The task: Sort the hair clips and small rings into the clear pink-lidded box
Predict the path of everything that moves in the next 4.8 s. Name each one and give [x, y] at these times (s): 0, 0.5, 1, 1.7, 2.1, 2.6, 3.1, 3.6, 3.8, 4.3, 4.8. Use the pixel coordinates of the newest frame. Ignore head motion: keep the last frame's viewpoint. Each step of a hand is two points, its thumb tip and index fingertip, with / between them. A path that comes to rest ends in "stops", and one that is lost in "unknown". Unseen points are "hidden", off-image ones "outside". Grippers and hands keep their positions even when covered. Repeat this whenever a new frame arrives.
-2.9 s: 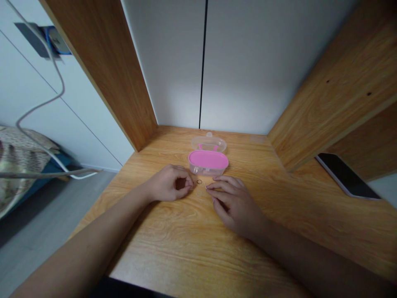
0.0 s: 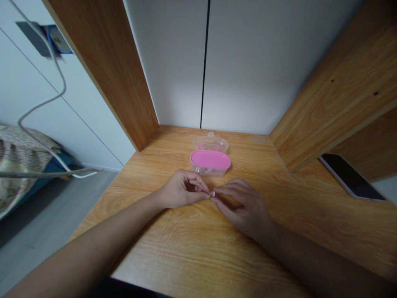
left hand: [210, 198]/[209, 195] [209, 197]/[207, 192] [214, 205]/[215, 201] [214, 207]/[214, 202] [214, 206]/[214, 201] [214, 206]/[213, 200] [215, 206]/[213, 200] [213, 204]/[210, 199] [214, 205]/[213, 201] [213, 204]/[213, 202] [213, 202]/[210, 202]

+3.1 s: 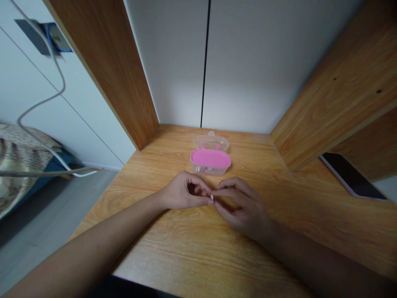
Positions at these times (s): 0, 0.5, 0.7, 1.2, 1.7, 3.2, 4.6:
small silver ring: [212, 198] [210, 196] [211, 197] [212, 197] [211, 196] [213, 193] [209, 179]
small silver ring: [213, 197] [212, 195] [212, 196] [213, 197] [212, 195] [216, 193] [221, 181]
left hand: [215, 205]/[213, 199] [213, 203]/[211, 198] [215, 203]/[213, 200] [213, 203]/[214, 201] [213, 201]/[211, 201] [214, 194]/[214, 197] [209, 179]/[206, 187]
right hand: [217, 200]/[213, 195] [215, 199]/[210, 192] [216, 200]/[212, 195] [216, 199]/[213, 196] [215, 200]/[212, 193] [217, 195]/[214, 191] [223, 185]/[222, 182]

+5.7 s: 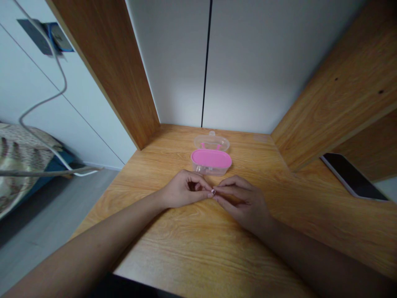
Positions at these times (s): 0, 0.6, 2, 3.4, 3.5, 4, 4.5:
small silver ring: [214, 192] [214, 194] [224, 159] stops
left hand: [214, 196]/[213, 196] [213, 200]/[213, 198] [183, 158]/[179, 170] [189, 182]/[193, 177] [189, 182]/[194, 178] [193, 184]/[197, 183] [192, 183]/[197, 180]
right hand: [217, 196]/[213, 191] [217, 198]/[214, 193] [226, 157]/[230, 159] [218, 248]/[204, 256] [223, 199]/[211, 196] [211, 189]/[206, 184] [210, 190]/[206, 183]

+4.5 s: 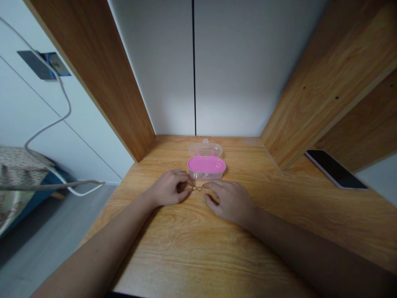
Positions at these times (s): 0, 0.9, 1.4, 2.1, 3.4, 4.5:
small shiny silver ring: hidden hidden hidden [199, 192] [199, 191] [198, 181]
small shiny silver ring: [200, 199] [200, 199] [200, 200] [202, 193] [202, 191] [209, 180]
left hand: [190, 190]/[194, 187] [187, 186]/[188, 186] [187, 189]/[188, 189] [202, 193]/[198, 191] [200, 193]/[193, 189] [198, 183]/[189, 181]
right hand: [207, 196]/[204, 189] [208, 196]/[203, 191] [203, 201]/[202, 201] [204, 193]/[203, 195] [205, 194]/[201, 192] [210, 184]/[211, 182]

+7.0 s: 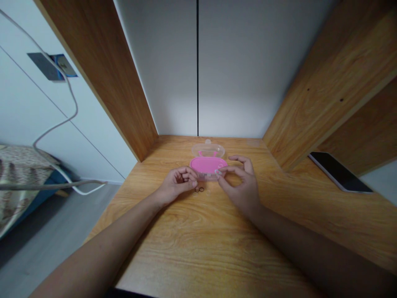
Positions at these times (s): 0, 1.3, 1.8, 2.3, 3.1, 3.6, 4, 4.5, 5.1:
small dark brown ring: [202, 190] [202, 190] [202, 190] [202, 190] [202, 190] [202, 191] [200, 195] [201, 199] [204, 193]
left hand: [200, 184]/[196, 180] [192, 192]/[196, 192] [188, 188]/[194, 188] [192, 188]/[197, 187] [193, 194]/[195, 195] [195, 196]/[197, 196] [195, 195]/[196, 196] [196, 197]/[196, 197] [203, 192]/[204, 191]
right hand: [220, 174]/[220, 171] [221, 180]/[214, 172] [220, 180]/[215, 170] [221, 180]/[215, 169] [208, 199]/[203, 193] [207, 198]/[204, 195] [206, 198]/[203, 197] [205, 199]/[204, 201] [208, 193]/[203, 194]

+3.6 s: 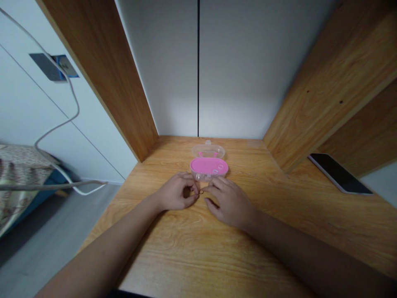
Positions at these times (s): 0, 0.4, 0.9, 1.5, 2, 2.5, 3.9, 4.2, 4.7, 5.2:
small black ring: [198, 192] [197, 195] [198, 195] [202, 193] [202, 194] [201, 183] [202, 191] [202, 190] [192, 176] [188, 176]
small dark brown ring: [202, 192] [200, 195] [201, 199] [204, 194] [204, 194] [206, 182] [205, 191] [204, 191] hidden hidden
left hand: [195, 197]/[197, 197] [195, 196]/[196, 196] [196, 197]/[196, 198] [203, 193]/[204, 191] [201, 196]/[202, 188] [200, 183]/[199, 181] [204, 195]/[199, 193] [203, 194]/[198, 191] [197, 180]/[189, 177] [194, 176]/[188, 175]
right hand: [207, 199]/[204, 196] [206, 199]/[203, 197] [205, 200]/[204, 201] [208, 193]/[203, 194] [207, 196]/[202, 195] [213, 185]/[205, 183] [207, 192]/[205, 192] [207, 193]/[203, 193] [197, 231]/[185, 216] [196, 221]/[192, 204]

